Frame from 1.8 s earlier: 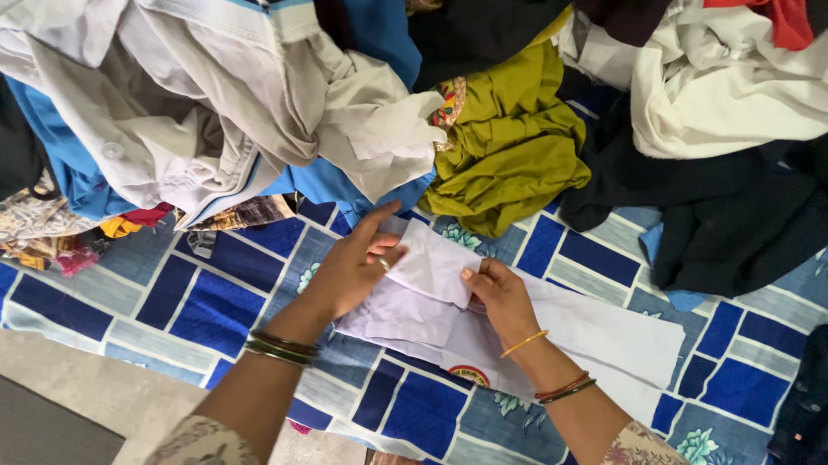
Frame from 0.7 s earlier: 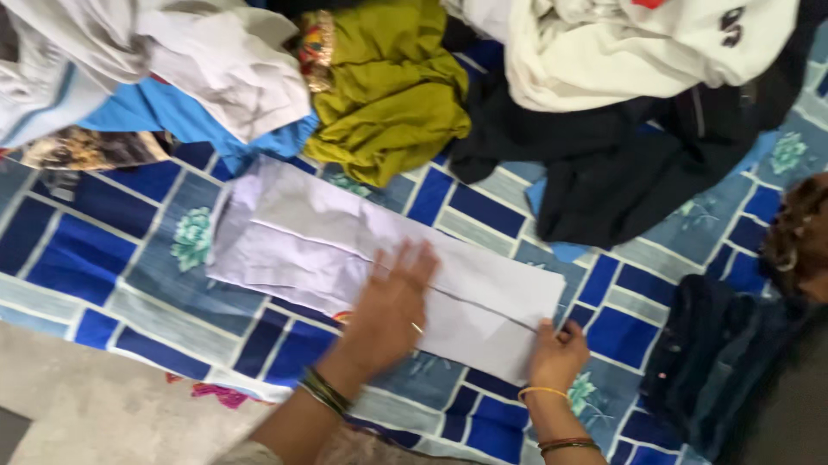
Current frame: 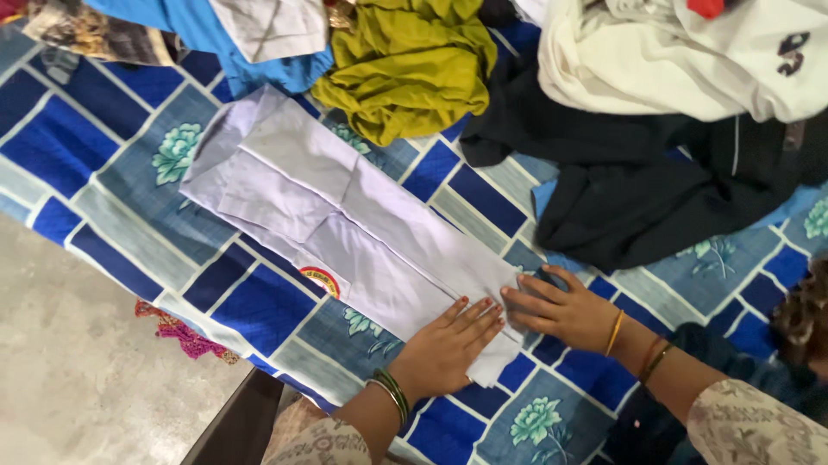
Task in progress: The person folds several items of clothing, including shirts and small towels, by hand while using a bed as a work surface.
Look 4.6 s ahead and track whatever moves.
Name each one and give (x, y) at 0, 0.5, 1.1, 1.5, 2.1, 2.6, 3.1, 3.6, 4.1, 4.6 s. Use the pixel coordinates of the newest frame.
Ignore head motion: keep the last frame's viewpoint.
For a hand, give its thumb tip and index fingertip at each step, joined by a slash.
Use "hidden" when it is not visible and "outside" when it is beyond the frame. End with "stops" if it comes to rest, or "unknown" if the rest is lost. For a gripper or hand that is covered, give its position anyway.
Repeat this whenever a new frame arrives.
lavender button-up shirt: (352, 235) (347, 225) (345, 226) (342, 219) (329, 221) (340, 223) (359, 255) (336, 226) (337, 197) (333, 208)
left hand: (472, 369)/(503, 316) (407, 312)/(429, 301) (360, 304)/(386, 288) (358, 300)/(385, 283) (379, 347)/(396, 283) (380, 312)/(388, 267) (357, 361)/(384, 318) (347, 326)/(360, 283) (311, 255)/(305, 235) (295, 242)/(307, 237)
right hand: (542, 321)/(513, 313) (479, 245)/(473, 240) (451, 273)/(421, 232) (456, 265)/(450, 232) (469, 252)/(418, 269) (473, 241)/(410, 256) (460, 303)/(408, 291) (426, 276)/(403, 253) (415, 169)/(411, 169) (383, 160)/(390, 160)

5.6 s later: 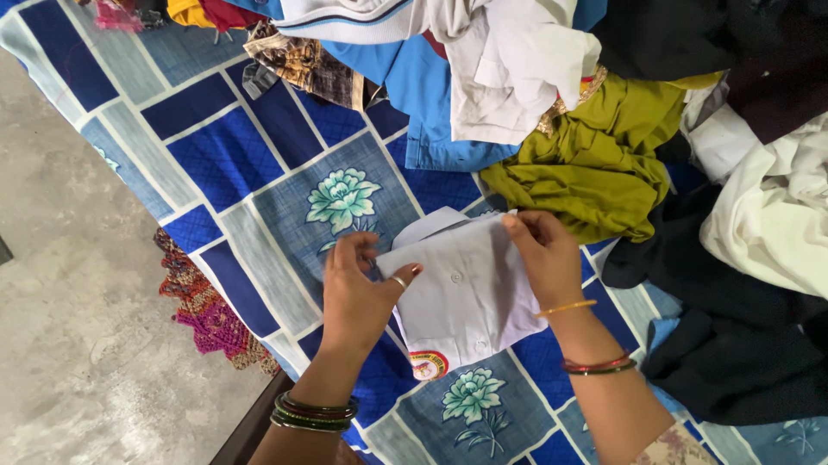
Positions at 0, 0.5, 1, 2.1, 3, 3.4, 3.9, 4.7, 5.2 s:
lavender button-up shirt: (463, 291) (462, 289) (450, 289) (431, 293) (480, 318) (464, 311) (491, 317) outside outside
left hand: (413, 265)/(381, 246) (424, 292)/(415, 280) (427, 321)/(415, 301) (409, 315)/(349, 269) (464, 376)/(498, 339) (470, 327)/(447, 265) (567, 405)/(546, 361) outside outside
right hand: (510, 222)/(513, 221) (508, 227)/(511, 215) (510, 266)/(517, 241) (471, 256)/(488, 208) (544, 375)/(548, 329) (489, 326)/(521, 274) (526, 376)/(527, 350) outside outside

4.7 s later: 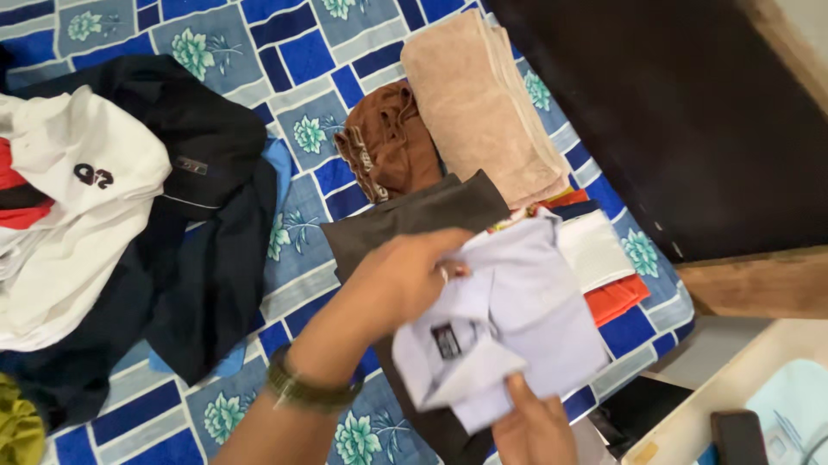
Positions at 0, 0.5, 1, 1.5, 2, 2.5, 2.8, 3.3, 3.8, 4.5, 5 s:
lavender button-up shirt: (505, 323) (498, 294) (479, 306) hidden hidden hidden hidden hidden hidden hidden hidden
left hand: (443, 271)/(464, 245) (462, 261)/(450, 226) (460, 318)/(436, 272) outside outside outside outside unknown
right hand: (515, 387)/(518, 346) (536, 315)/(540, 296) (470, 299)/(457, 263) outside outside outside outside outside unknown

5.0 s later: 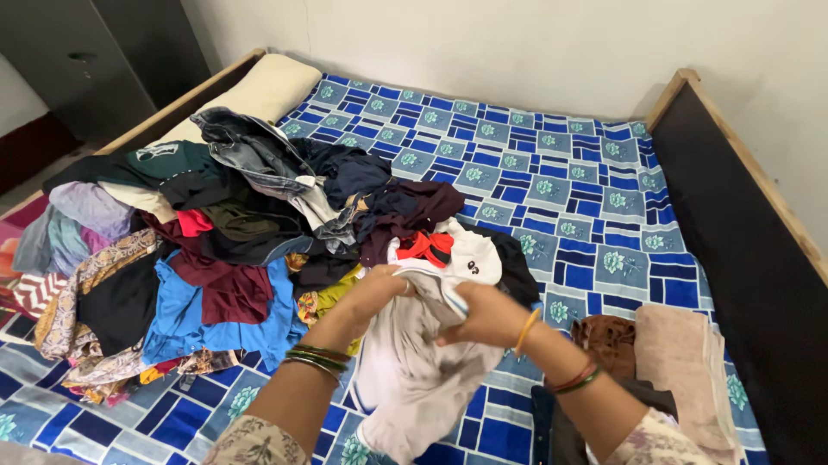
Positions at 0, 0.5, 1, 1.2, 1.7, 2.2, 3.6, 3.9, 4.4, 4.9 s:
light grey polo shirt with blue trim: (420, 362) (421, 338) (428, 339) (441, 331) (461, 343) (452, 331) (427, 348) (455, 352) (432, 330) (447, 333)
left hand: (416, 290)/(433, 281) (409, 278)/(424, 274) (418, 301)/(420, 280) (421, 268)/(435, 252) (441, 290)/(465, 283) (463, 293)/(469, 279) (459, 326)/(458, 287) (416, 319)/(413, 310) (412, 318)/(410, 306) (416, 322)/(418, 309)
right hand: (447, 337)/(438, 295) (441, 317)/(443, 274) (466, 275)/(463, 253) (466, 299)/(478, 288) (511, 265)/(478, 258) (556, 271)/(543, 258) (446, 318)/(444, 272) (456, 298)/(450, 283) (460, 302)/(457, 277) (447, 322)/(456, 304)

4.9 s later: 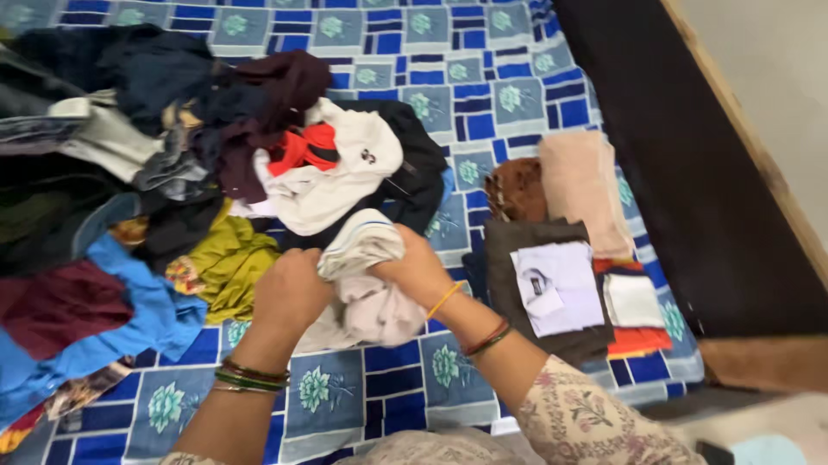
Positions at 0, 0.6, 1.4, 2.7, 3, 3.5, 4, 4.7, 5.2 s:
light grey polo shirt with blue trim: (369, 278) (362, 267) (349, 310) (333, 235) (332, 296) (336, 279) (324, 265) (295, 291) (340, 257)
left hand: (327, 278)/(323, 260) (343, 257)/(331, 246) (328, 263)/(347, 259) (131, 282)/(146, 266) (187, 258)/(210, 244) (337, 330)/(370, 269) (210, 221)/(235, 217) (290, 231)/(292, 234) (293, 293)/(309, 261)
right hand: (365, 267)/(368, 239) (358, 270)/(372, 225) (396, 267)/(415, 223) (637, 69)/(630, 51) (564, 161)/(564, 140) (335, 285)/(329, 272) (437, 204)/(438, 183) (299, 304)/(323, 274) (419, 180)/(440, 116)

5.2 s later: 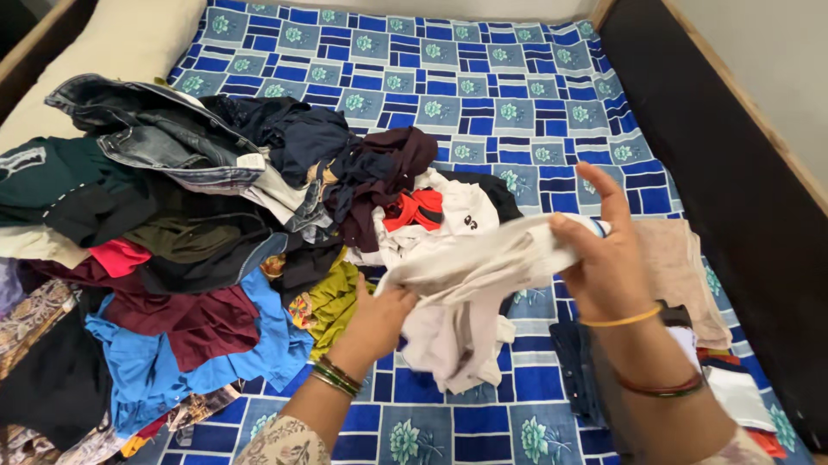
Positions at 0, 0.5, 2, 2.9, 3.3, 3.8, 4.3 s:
light grey polo shirt with blue trim: (466, 291) (462, 306) (470, 348) (466, 368) (463, 364) (456, 368) (465, 372)
left hand: (406, 323)/(423, 295) (396, 300)/(396, 287) (440, 330)/(444, 298) (485, 337)/(474, 291) (468, 330)/(454, 288) (460, 326)/(446, 300) (468, 328)/(470, 320)
right hand: (559, 226)/(579, 177) (577, 294)/(564, 273) (529, 319)/(534, 308) (485, 330)/(496, 308) (477, 332)/(491, 294) (479, 334)/(491, 295) (488, 341)/(480, 324)

